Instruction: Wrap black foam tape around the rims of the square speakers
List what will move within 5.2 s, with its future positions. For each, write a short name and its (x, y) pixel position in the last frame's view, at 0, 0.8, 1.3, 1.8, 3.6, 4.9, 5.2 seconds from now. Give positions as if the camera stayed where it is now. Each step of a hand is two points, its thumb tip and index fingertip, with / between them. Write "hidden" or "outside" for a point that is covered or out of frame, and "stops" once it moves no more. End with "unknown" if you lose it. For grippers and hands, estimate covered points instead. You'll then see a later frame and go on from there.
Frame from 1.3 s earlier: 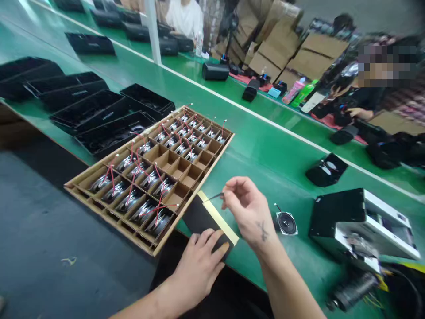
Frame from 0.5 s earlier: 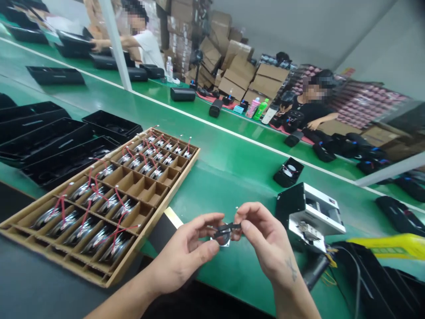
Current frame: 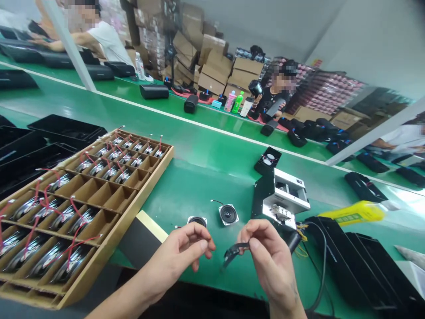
black foam tape sheet with yellow backing: (144, 241) (144, 241) (144, 241) (144, 241) (154, 248) (181, 289) (174, 289)
black foam tape strip: (236, 251) (248, 259) (246, 257) (263, 273) hidden hidden hidden
black foam tape strip: hidden hidden hidden hidden hidden (135, 289) (140, 281)
left hand: (212, 239)/(210, 242) (259, 271)/(253, 260) (256, 267)/(249, 269) (235, 281)/(219, 290) (111, 292)/outside (142, 290)/(142, 305) (145, 282)/(140, 305)
right hand: (252, 236)/(248, 232) (269, 245)/(264, 246) (269, 248)/(263, 250) (302, 264)/(302, 262) (155, 273)/(150, 264) (148, 283)/(139, 283) (149, 276)/(143, 278)

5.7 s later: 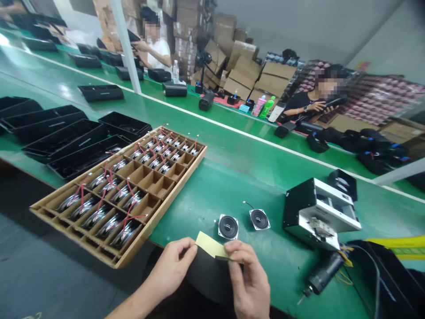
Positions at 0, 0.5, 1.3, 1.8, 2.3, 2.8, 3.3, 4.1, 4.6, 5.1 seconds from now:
black foam tape sheet with yellow backing: (214, 270) (220, 271) (226, 252) stops
black foam tape strip: (224, 259) outside (296, 303) (290, 297) (284, 291) (278, 284) (280, 267) (260, 259) (258, 263) (256, 261)
square speaker with red wire: (228, 227) (228, 227) (228, 227) (228, 227) (228, 227) (228, 227) (230, 229) (250, 274) (252, 282) (254, 283)
left hand: (197, 244)/(191, 261) (189, 237)/(187, 246) (185, 242)/(181, 236) (153, 283)/(154, 282) (163, 241)/(162, 240) (230, 217)/(234, 211) (231, 225)/(232, 224) (256, 262)/(259, 260) (258, 271)/(266, 264) (261, 265)/(271, 271)
right hand: (236, 259)/(232, 261) outside (297, 257)/(288, 262) unknown

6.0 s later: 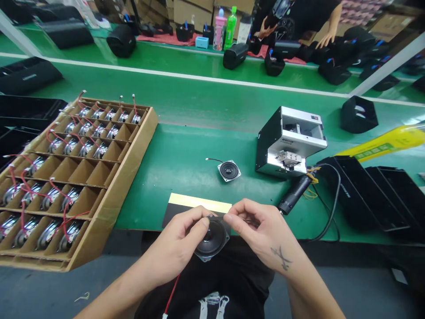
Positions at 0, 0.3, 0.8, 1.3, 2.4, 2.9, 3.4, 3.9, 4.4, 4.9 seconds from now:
black foam tape strip: (220, 217) (220, 217) (224, 216) (224, 217) (227, 215) (231, 210) (234, 206) (237, 216) (237, 216) (241, 216)
square speaker with red wire: (211, 237) (211, 237) (208, 233) (208, 231) (210, 221) (214, 224) (219, 228) (224, 232) stops
left hand: (213, 217)/(217, 228) (214, 216)/(214, 229) (214, 213)/(216, 221) (214, 213)/(216, 220) (232, 213)/(218, 214) unknown
right hand: (226, 215)/(230, 226) (227, 216)/(228, 226) (232, 217)/(234, 228) (231, 219)/(233, 231) (243, 204)/(242, 217) (268, 176)/(266, 173) (234, 215)/(236, 209) (248, 213)/(249, 223) (248, 214)/(245, 223) (254, 214)/(252, 225)

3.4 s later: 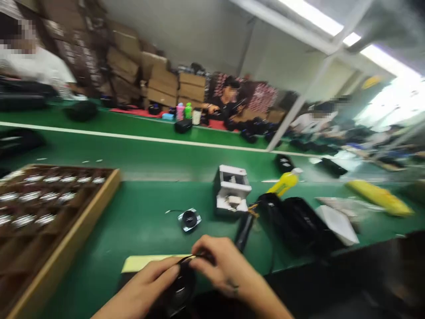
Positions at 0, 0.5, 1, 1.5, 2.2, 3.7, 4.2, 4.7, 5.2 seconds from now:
black foam tape strip: (187, 258) (185, 267) (186, 267) (190, 266) (194, 271) (179, 275) (179, 263) (189, 273) (174, 282)
square speaker with red wire: (174, 287) (178, 291) (181, 292) (180, 290) (184, 292) (174, 291) (159, 288) (166, 310) (169, 298)
right hand: (186, 268)/(189, 261) (194, 261)/(196, 271) (195, 262)/(194, 273) (201, 261)/(201, 273) (203, 268)/(202, 281) (180, 292)/(181, 279) (192, 270)/(192, 250) (196, 249)/(199, 242) (177, 287)/(178, 285)

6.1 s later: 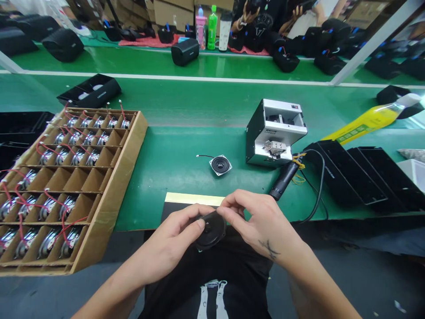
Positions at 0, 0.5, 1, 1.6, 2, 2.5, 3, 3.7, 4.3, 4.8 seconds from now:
black foam tape strip: (212, 214) (214, 213) (220, 212) (221, 214) (222, 215) (213, 224) (217, 220) (218, 217) (223, 216) (223, 217)
square speaker with red wire: (210, 230) (211, 229) (214, 230) (214, 230) (213, 230) (210, 242) (212, 240) (213, 238) (215, 234) (216, 232)
left hand: (209, 219)/(223, 211) (211, 214)/(222, 213) (214, 211)/(219, 215) (216, 212)/(212, 221) (215, 211)/(211, 220) (209, 225)/(216, 218) (214, 223)/(220, 225) (214, 220)/(216, 227) (218, 216)/(218, 220) (219, 214)/(221, 219)
right hand: (220, 208)/(226, 214) (223, 207)/(227, 212) (229, 209)/(231, 216) (230, 212)/(232, 221) (225, 218)/(229, 218) (216, 230)/(221, 227) (228, 212)/(228, 216) (229, 213)/(229, 219) (233, 215)/(231, 217) (232, 217)/(230, 218)

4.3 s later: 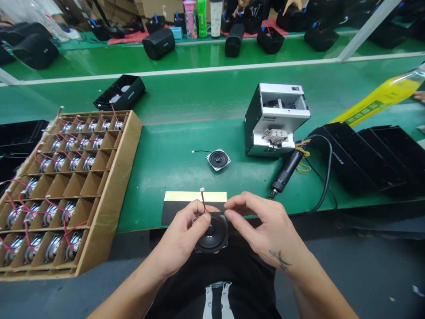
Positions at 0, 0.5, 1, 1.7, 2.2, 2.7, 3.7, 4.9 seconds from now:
black foam tape strip: (219, 214) (220, 214) (218, 213) (216, 220) (214, 216) (216, 216) (220, 214) (245, 238)
square speaker with red wire: (212, 232) (212, 231) (211, 228) (212, 239) (211, 235) (214, 237) (216, 232) (221, 246)
left hand: (215, 213)/(216, 217) (215, 212)/(218, 216) (216, 210)/(215, 213) (213, 225)/(216, 220) (213, 220)/(221, 221) (212, 221)/(213, 228) (218, 212)/(215, 222) (237, 250)/(238, 252)
right hand: (229, 212)/(227, 214) (229, 213)/(227, 215) (228, 213)/(227, 214) (220, 225)/(221, 225) (220, 210)/(227, 212) (225, 209)/(229, 215) (229, 209)/(229, 213) (256, 248)/(251, 245)

